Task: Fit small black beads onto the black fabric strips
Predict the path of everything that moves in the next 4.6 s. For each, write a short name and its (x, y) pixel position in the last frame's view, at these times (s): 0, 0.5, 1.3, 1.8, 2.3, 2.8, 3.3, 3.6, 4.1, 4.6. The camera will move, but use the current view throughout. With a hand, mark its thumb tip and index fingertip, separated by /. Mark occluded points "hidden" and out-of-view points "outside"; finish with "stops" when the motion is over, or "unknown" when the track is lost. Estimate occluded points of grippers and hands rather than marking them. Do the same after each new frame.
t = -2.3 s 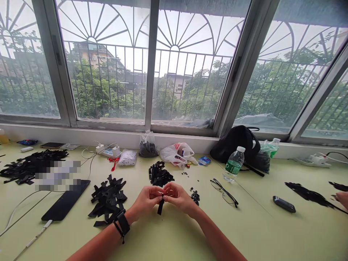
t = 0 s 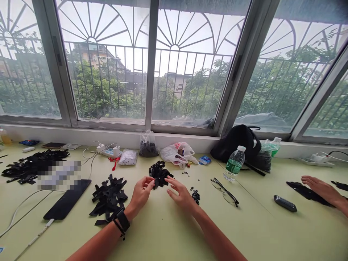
left hand: (156, 182)/(156, 182) (134, 187)/(143, 184) (127, 176)/(133, 170) (147, 185)/(154, 184) (149, 186)/(156, 185) (150, 185)/(157, 184) (150, 181)/(155, 182) (151, 181)/(155, 181) (154, 181)/(150, 185) (155, 180)/(154, 187)
right hand: (168, 190)/(165, 180) (167, 194)/(169, 196) (170, 191)/(174, 197) (174, 192)/(174, 195) (198, 187)/(196, 187) (196, 188)/(194, 188) (197, 187)/(195, 188) (196, 186)/(195, 188) (189, 182)/(189, 184) (165, 203)/(163, 205)

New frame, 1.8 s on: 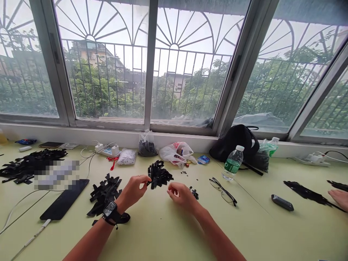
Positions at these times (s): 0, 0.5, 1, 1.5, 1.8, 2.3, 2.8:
left hand: (146, 185)/(153, 184) (148, 186)/(155, 184) (149, 185)/(155, 183) (149, 181)/(154, 181) (150, 181)/(154, 181) (153, 181)/(149, 185) (154, 179)/(153, 186)
right hand: (173, 192)/(173, 194) (197, 186)/(195, 187) (195, 187)/(193, 188) (196, 186)/(194, 187) (195, 186)/(194, 188) (189, 182)/(188, 184) (164, 203)/(161, 205)

